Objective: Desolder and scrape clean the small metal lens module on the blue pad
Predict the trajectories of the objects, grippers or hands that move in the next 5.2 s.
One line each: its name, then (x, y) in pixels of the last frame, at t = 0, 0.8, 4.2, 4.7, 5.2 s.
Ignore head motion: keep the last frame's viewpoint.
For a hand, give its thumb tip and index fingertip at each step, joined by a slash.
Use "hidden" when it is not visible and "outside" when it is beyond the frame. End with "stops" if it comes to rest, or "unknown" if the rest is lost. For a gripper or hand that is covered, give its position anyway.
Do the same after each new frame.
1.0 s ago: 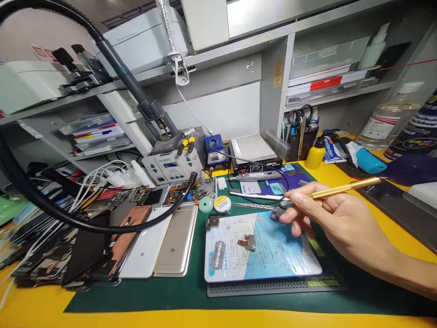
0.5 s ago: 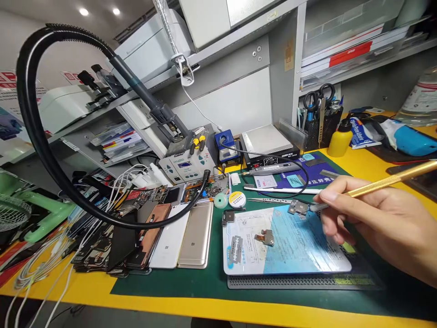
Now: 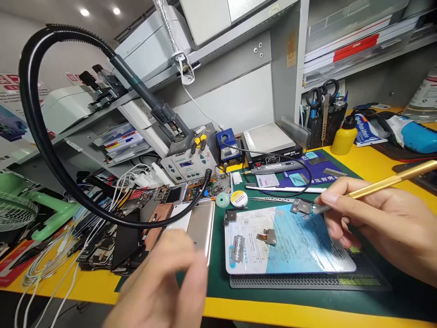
gold-handled scalpel: (379, 186) (377, 191) (375, 205) (376, 203) (362, 201)
left hand: (206, 254)/(199, 237) (227, 222)/(226, 199) unknown
right hand: (320, 195)/(326, 219) (319, 207)/(330, 229) (311, 214)/(330, 228) (313, 212)/(330, 235) (310, 212)/(323, 235)

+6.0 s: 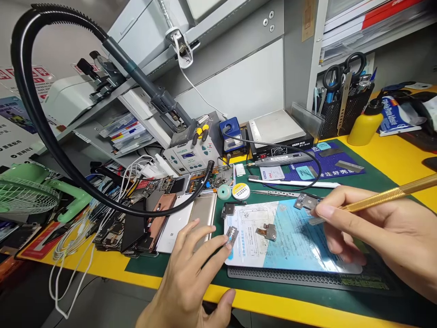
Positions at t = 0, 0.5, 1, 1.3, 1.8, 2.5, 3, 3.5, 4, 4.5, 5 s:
gold-handled scalpel: (379, 198) (378, 199) (385, 197) (383, 198) (380, 198) (381, 197) (380, 197) (381, 197) (383, 197) (379, 197) (367, 224)
small metal lens module with flex cable: (268, 232) (268, 232) (268, 232) (268, 232) (269, 232) (257, 224) (276, 241) (274, 238) (274, 238) (277, 236) (295, 236)
left hand: (220, 283)/(233, 251) (225, 285)/(234, 248) (227, 280)/(235, 245) (247, 243)/(256, 234) (260, 235)/(264, 236) (245, 227)/(252, 232) (267, 248)/(270, 253) (264, 248)/(265, 247) (266, 245)/(270, 246) (266, 243)/(271, 243) (275, 251)/(283, 240)
right hand: (319, 213)/(330, 239) (310, 210)/(328, 238) (314, 212)/(331, 240) (316, 212)/(329, 235) (318, 209)/(333, 238) (317, 202)/(329, 229) (316, 201)/(330, 230) (317, 202)/(332, 233) (320, 201)/(334, 232) (312, 202)/(329, 227) (301, 214)/(296, 224)

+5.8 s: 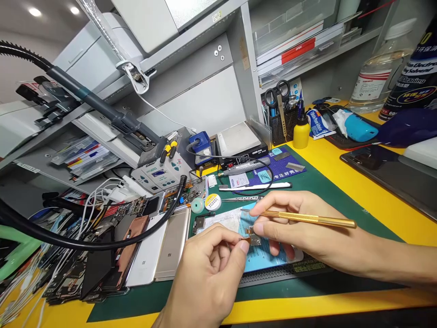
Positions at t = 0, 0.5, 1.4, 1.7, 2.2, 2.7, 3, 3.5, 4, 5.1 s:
gold-handled scalpel: (300, 218) (300, 218) (297, 220) (293, 227) (294, 228) (302, 196) (282, 194) (279, 201) (280, 198) (285, 193)
small metal lens module with flex cable: (253, 238) (254, 240) (251, 240) (252, 246) (252, 243) (240, 241) (242, 240) (243, 237) stops
left hand: (245, 242)/(246, 255) (251, 240)/(246, 261) (246, 228)/(239, 250) (245, 233)/(240, 253) (247, 229)/(241, 251) (241, 230)/(234, 250) (238, 228)/(236, 248) (237, 226)/(238, 243) (224, 228)/(221, 245) (245, 241)/(240, 241)
right hand: (251, 225)/(254, 224) (250, 227)/(254, 225) (251, 229)/(252, 228) (252, 237)/(248, 236) (253, 238)/(253, 242) (252, 196)/(256, 209) (251, 202)/(262, 227) (248, 209)/(264, 233) (250, 206)/(269, 229) (252, 202)/(268, 222)

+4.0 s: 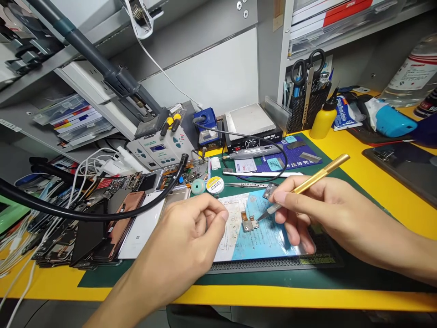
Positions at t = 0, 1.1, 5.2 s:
gold-handled scalpel: (305, 186) (312, 181) (347, 221)
small metal lens module with flex cable: (249, 223) (248, 223) (263, 217)
left hand: (231, 213)/(225, 230) (250, 228)/(243, 228) (280, 221)/(272, 255)
right hand: (267, 192)/(281, 219) (269, 188)/(283, 212) (272, 217)/(271, 209)

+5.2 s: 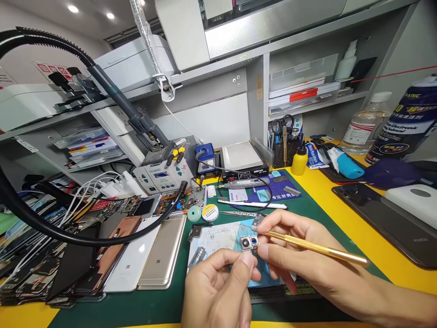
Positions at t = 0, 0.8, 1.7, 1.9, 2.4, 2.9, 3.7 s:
gold-handled scalpel: (307, 245) (317, 247) (298, 236) (300, 240) (297, 252) (310, 271) (293, 202)
small metal lens module with flex cable: (249, 242) (248, 242) (233, 236) (234, 235) (250, 249) (253, 256) (239, 258)
left hand: (259, 244)/(257, 280) (250, 250)/(254, 279) (227, 245)/(233, 252) (221, 250)/(233, 243) (235, 268)/(245, 259) (255, 253)/(245, 275) (239, 264)/(234, 282)
right hand: (254, 241)/(256, 236) (256, 238)/(260, 237) (255, 248)/(252, 229) (256, 256)/(250, 229) (253, 256)/(248, 237) (256, 263)/(250, 245) (262, 204)/(269, 222)

